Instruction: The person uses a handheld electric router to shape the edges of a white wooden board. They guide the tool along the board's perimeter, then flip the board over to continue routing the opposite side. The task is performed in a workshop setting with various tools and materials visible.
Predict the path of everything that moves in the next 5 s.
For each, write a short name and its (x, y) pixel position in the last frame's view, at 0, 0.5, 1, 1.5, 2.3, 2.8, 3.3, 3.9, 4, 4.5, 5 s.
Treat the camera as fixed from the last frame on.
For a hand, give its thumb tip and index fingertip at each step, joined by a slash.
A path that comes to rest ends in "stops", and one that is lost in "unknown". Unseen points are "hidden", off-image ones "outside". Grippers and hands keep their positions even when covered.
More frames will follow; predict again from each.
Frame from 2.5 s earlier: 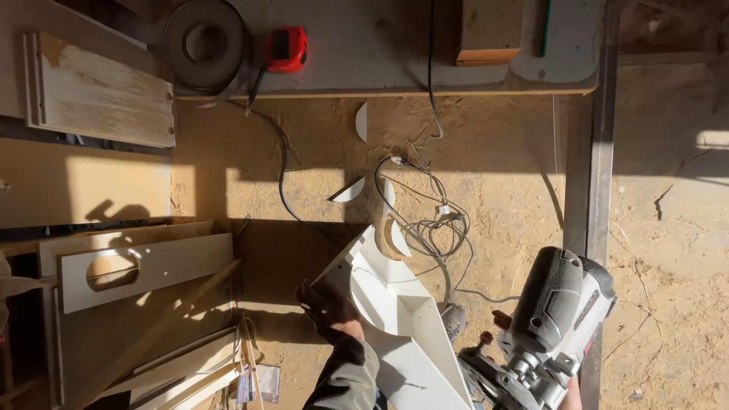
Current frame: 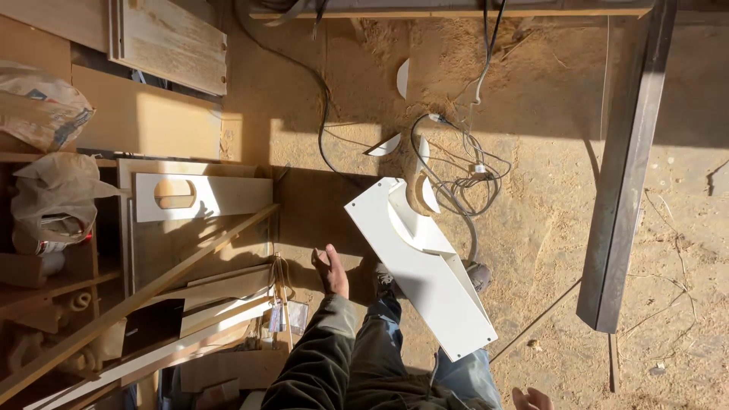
white wooden drawer box with curved cutouts: (421, 268) (447, 244) (469, 280) (470, 328) (460, 320) (478, 344) (477, 374) (440, 326) (434, 315) (415, 255) (410, 241)
left hand: (331, 246)/(322, 248) (355, 327)/(345, 323) (384, 303)/(377, 294) (502, 355)/(483, 339) (509, 397)/(506, 369) (386, 279)/(373, 261) (434, 372)/(412, 380) outside outside/(461, 398) (472, 339)/(440, 319) (480, 325)/(449, 310)

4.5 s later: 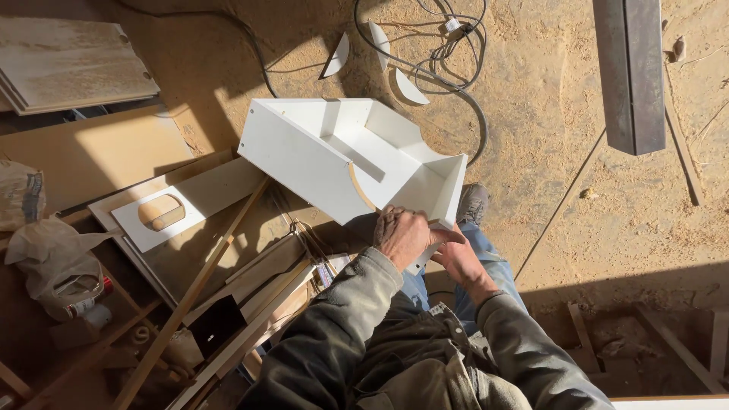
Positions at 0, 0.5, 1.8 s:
white wooden drawer box with curved cutouts: (359, 165) (355, 155) (354, 133)
left hand: (460, 242)/(416, 233) (471, 222)/(429, 219) (170, 133)/(192, 150)
right hand: (438, 241)/(434, 211) (445, 211)/(432, 209) (331, 209)/(347, 183)

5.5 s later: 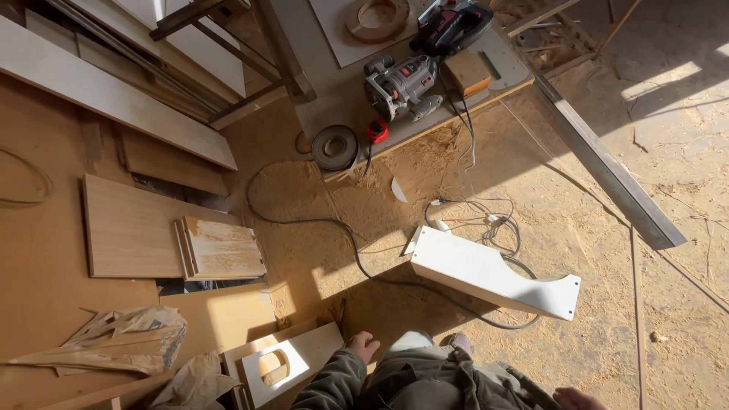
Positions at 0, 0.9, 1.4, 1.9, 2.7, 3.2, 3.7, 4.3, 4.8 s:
white wooden drawer box with curved cutouts: (492, 273) (492, 273) (492, 273) (492, 273) (492, 273) (511, 282) (507, 295) (527, 299) (519, 292)
gray and black electric router: (401, 87) (401, 87) (418, 77) (469, 171) (557, 272) (570, 295) (559, 289) (562, 287) (556, 282)
left hand: (380, 340)/(371, 333) (385, 90)/(381, 91) (392, 66)/(389, 75) (417, 182)/(415, 156) (510, 279)/(500, 258) (514, 287)/(510, 259) (522, 304)/(522, 277) (532, 305)/(511, 285) (519, 299)/(513, 282)
right hand: (556, 373)/(544, 372) (450, 122)/(451, 130) (431, 114)/(436, 126) (488, 192)/(496, 190) (580, 279)/(594, 279) (594, 298)/(613, 295) (577, 279)/(591, 273) (590, 265)/(595, 264) (586, 263)/(594, 260)

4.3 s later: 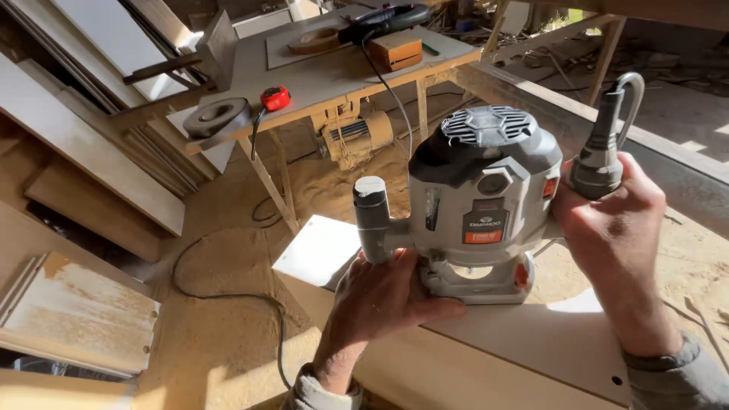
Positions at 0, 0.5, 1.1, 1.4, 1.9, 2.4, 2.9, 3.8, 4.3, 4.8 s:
white wooden drawer box with curved cutouts: (461, 325) (455, 325) (468, 340) (462, 335) (457, 327) (451, 326) (449, 328) (446, 327) (443, 323) (440, 322)
gray and black electric router: (481, 205) (468, 209) (460, 217) (451, 213) (447, 205) (447, 205) (450, 203) stops
left hand: (458, 317)/(417, 282) (444, 326)/(430, 286) (443, 331)/(423, 262) (436, 320)/(423, 259) (428, 307)/(404, 255) (423, 302)/(399, 252) (422, 305)/(393, 271) (422, 300)/(401, 249) (417, 298)/(394, 254) (417, 301)/(395, 251)
right hand: (561, 185)/(570, 178) (552, 184)/(566, 174) (540, 185)/(553, 175) (532, 183)/(543, 171) (525, 173)/(535, 161) (522, 173)/(530, 162) (526, 171)/(532, 164) (529, 173)/(533, 160) (522, 173)/(525, 163) (523, 176)/(528, 166)

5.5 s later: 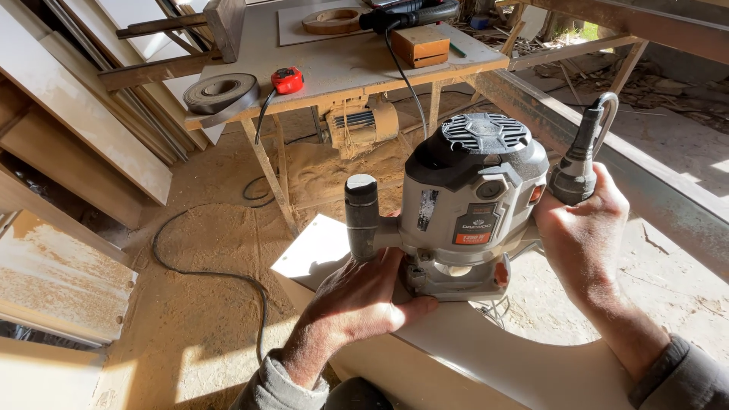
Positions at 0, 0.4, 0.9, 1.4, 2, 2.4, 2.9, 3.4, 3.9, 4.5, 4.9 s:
gray and black electric router: (472, 205) (471, 202) (473, 208) (479, 218) (471, 200) (471, 200) (471, 204) (475, 213) (478, 208) (468, 202) (467, 200)
left hand: (432, 306)/(407, 254) (429, 305)/(405, 253) (430, 310)/(411, 239) (431, 326)/(416, 264) (429, 303)/(405, 252) (427, 302)/(403, 251) (426, 305)/(403, 254) (426, 321)/(414, 256) (431, 313)/(409, 257) (426, 303)/(402, 251) (424, 302)/(399, 254)
right hand: (552, 187)/(556, 176) (551, 184)/(555, 175) (554, 190)/(561, 181) (560, 198)/(571, 192) (549, 183)/(556, 174) (549, 184)/(554, 173) (548, 188)/(554, 181) (552, 196)/(562, 186) (559, 190)/(567, 181) (549, 182)/(555, 170) (546, 183)/(552, 173)

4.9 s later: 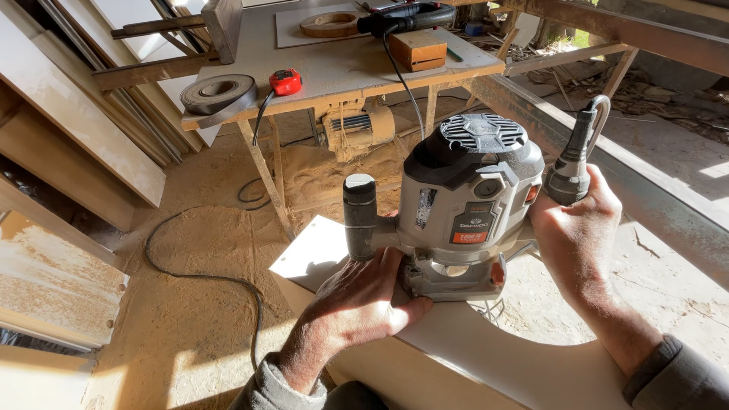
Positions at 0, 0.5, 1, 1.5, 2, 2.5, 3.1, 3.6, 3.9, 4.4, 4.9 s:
white wooden drawer box with curved cutouts: (453, 333) (455, 333) (454, 333) (452, 333) (453, 334) (455, 334) (457, 339) (458, 346) (457, 347) (456, 352) (461, 349)
gray and black electric router: (468, 205) (470, 206) (472, 206) (473, 209) (473, 211) (475, 212) (482, 217) (495, 227) (499, 231) (511, 239) (517, 231)
left hand: (425, 307)/(400, 258) (427, 308)/(401, 261) (429, 311)/(402, 261) (427, 311)/(395, 270) (427, 313)/(400, 268) (430, 316)/(402, 269) (434, 321)/(407, 273) (443, 331)/(418, 277) (444, 334)/(420, 285) (448, 340)/(429, 284) (453, 335)/(433, 286)
right hand: (546, 188)/(552, 178) (548, 189)/(554, 180) (549, 194)/(555, 183) (553, 193)/(558, 185) (552, 195)/(557, 188) (557, 196)/(563, 191) (563, 204)/(574, 197) (581, 215)/(592, 212) (587, 224)/(604, 217) (602, 235)/(625, 230) (603, 223)/(621, 216)

